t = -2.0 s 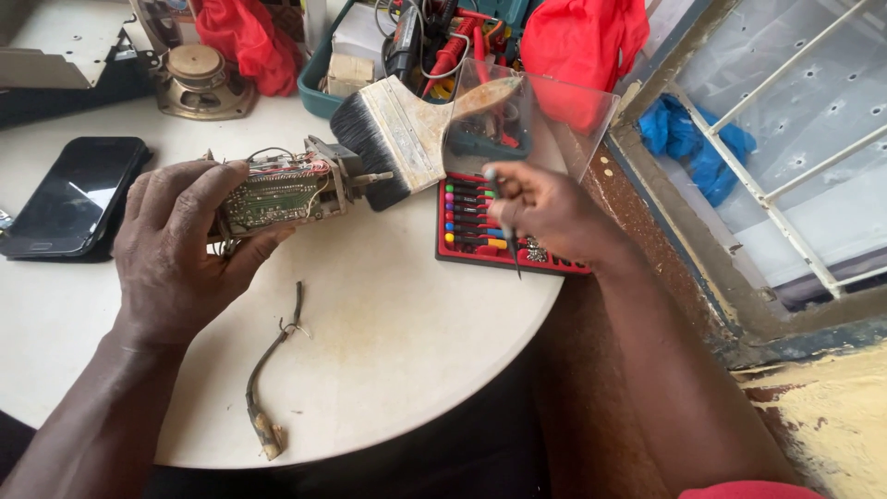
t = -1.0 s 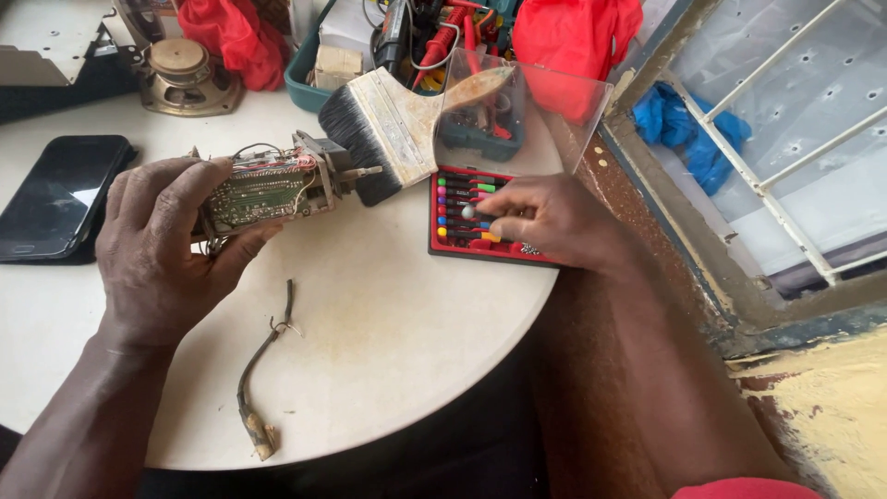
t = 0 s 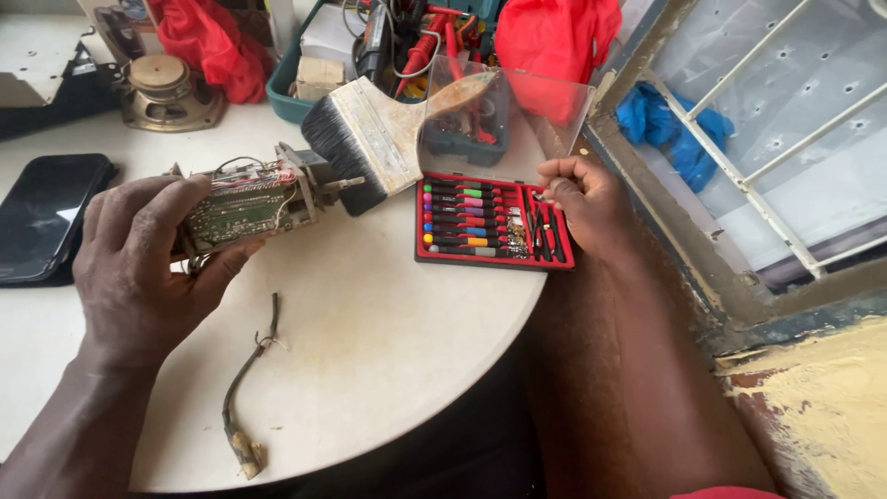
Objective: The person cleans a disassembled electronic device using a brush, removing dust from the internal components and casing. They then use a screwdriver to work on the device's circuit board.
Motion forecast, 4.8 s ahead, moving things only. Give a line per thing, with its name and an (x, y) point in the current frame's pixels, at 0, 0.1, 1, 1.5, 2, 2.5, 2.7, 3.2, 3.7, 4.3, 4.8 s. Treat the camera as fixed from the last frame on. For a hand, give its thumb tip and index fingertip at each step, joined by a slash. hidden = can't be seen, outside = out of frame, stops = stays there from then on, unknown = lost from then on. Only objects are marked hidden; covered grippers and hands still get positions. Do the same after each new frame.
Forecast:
right hand: (555, 184)/(540, 176) (560, 184)/(545, 176) (526, 192)/(524, 202) (509, 206)/(515, 218) (510, 202)/(513, 211) (509, 202)/(514, 210) (521, 199)/(524, 204) (533, 210)/(531, 221) (518, 216)/(518, 222) (460, 213)/(459, 223) (449, 223)/(467, 221)

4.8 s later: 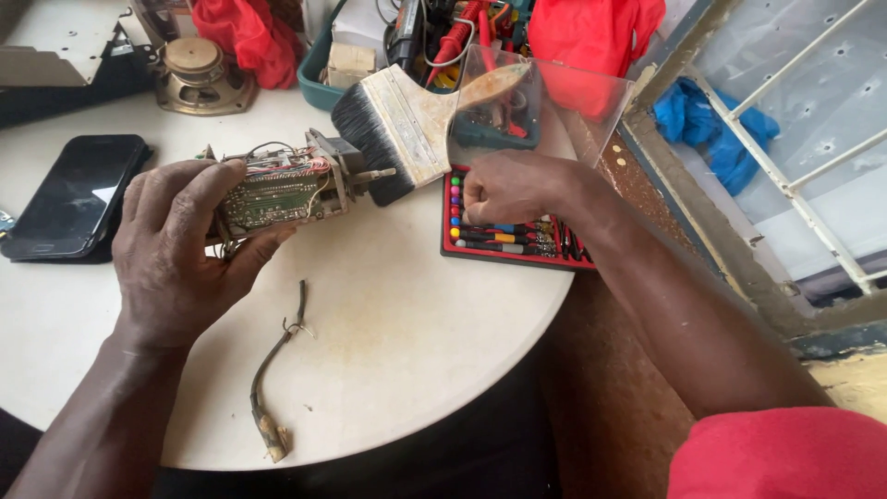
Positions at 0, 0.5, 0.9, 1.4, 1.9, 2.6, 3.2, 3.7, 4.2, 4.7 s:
disassembled electronic device with circuit board: (280, 191) (277, 193) (280, 191) (279, 196) (273, 187) (275, 191) (278, 193) (268, 197) stops
red-capped precision screwdriver: (462, 212) (466, 213) (473, 206) (492, 182) (495, 178) (370, 246) (375, 236) (372, 249) (389, 236) (396, 239)
left hand: (290, 227)/(237, 168) (291, 227)/(234, 168) (293, 225)/(237, 164) (295, 225)/(240, 168) (294, 227)/(240, 161) (304, 230)/(261, 174) (305, 231)/(264, 176) (306, 233)/(264, 183) (302, 230)/(257, 180) (312, 238)/(272, 188)
right hand: (477, 217)/(496, 217) (463, 233)/(467, 221) (463, 208)/(456, 195) (480, 162)/(464, 152) (507, 135)/(502, 138) (400, 259)/(409, 238) (391, 235)/(407, 226) (364, 248)/(377, 233) (391, 233)/(390, 217) (393, 248)/(393, 234)

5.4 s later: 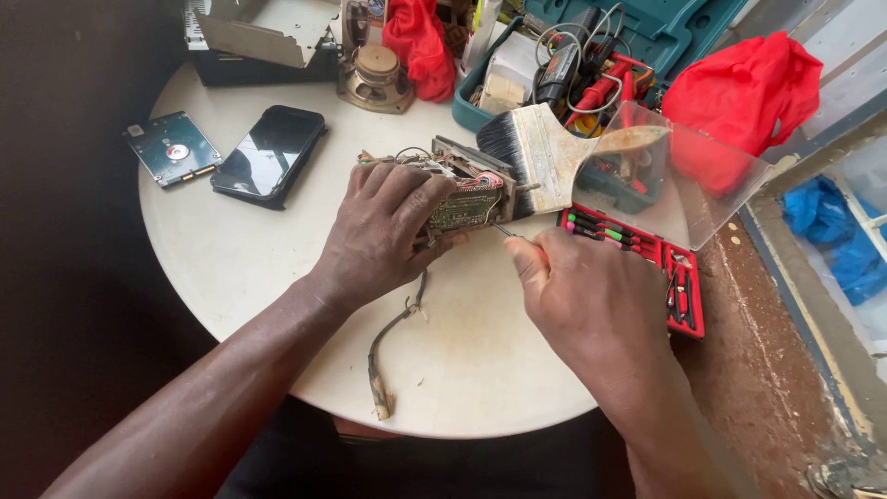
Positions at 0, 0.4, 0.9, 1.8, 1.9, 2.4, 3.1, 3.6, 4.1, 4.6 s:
red-capped precision screwdriver: (538, 255) (544, 257) (546, 273) (535, 290) (541, 294) (536, 296) (536, 296) (534, 297) (536, 299) (527, 292)
left hand: (462, 240)/(457, 179) (463, 241)/(456, 181) (467, 249)/(466, 194) (476, 265)/(476, 219) (477, 267)/(477, 221) (477, 267)/(479, 226) (472, 267)/(477, 225) (462, 269)/(478, 226) stops
right hand: (510, 248)/(544, 253) (519, 257)/(547, 246) (518, 262)/(550, 265) (521, 273)/(540, 291) (523, 277)/(537, 301) (516, 289)/(534, 283) (519, 293)/(534, 278) (516, 291)/(533, 284) (516, 291)/(530, 288) (505, 274)/(514, 252)

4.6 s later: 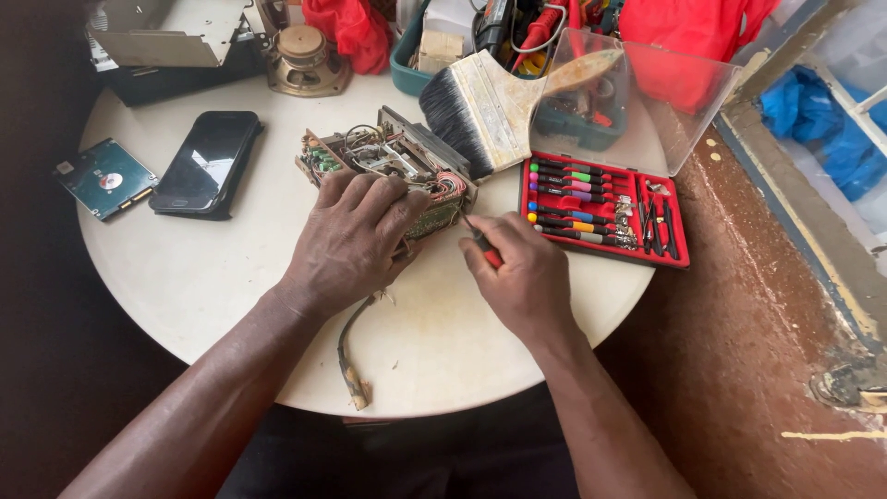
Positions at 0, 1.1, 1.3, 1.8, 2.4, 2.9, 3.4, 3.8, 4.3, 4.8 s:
disassembled electronic device with circuit board: (395, 175) (390, 179) (393, 175) (395, 181) (401, 179) (403, 186) (398, 186) (402, 184) (406, 198) (397, 196)
red-capped precision screwdriver: (491, 255) (483, 232) (491, 239) (503, 228) (493, 237) (496, 238) (506, 213) (516, 211) (494, 236) (496, 232)
short black cable with plug: (344, 334) (344, 334) (344, 334) (339, 352) (380, 396) (380, 396) (380, 396) (380, 396) (356, 348) (343, 348)
left hand: (421, 244)/(424, 199) (433, 244)/(427, 204) (429, 254)/(430, 206) (437, 272)/(434, 221) (422, 229)/(421, 223) (422, 233)/(429, 220) (416, 266)/(429, 222) (438, 261)/(432, 219) (408, 204)/(410, 197) (404, 199)/(404, 192)
right hand: (465, 241)/(470, 217) (463, 216)/(467, 216) (463, 224)/(468, 218) (478, 218)/(482, 207) (469, 227)/(471, 211) (467, 224)/(471, 210) (473, 212)/(473, 218) (480, 207)/(474, 214) (472, 236)/(489, 251) (494, 231)/(498, 243)

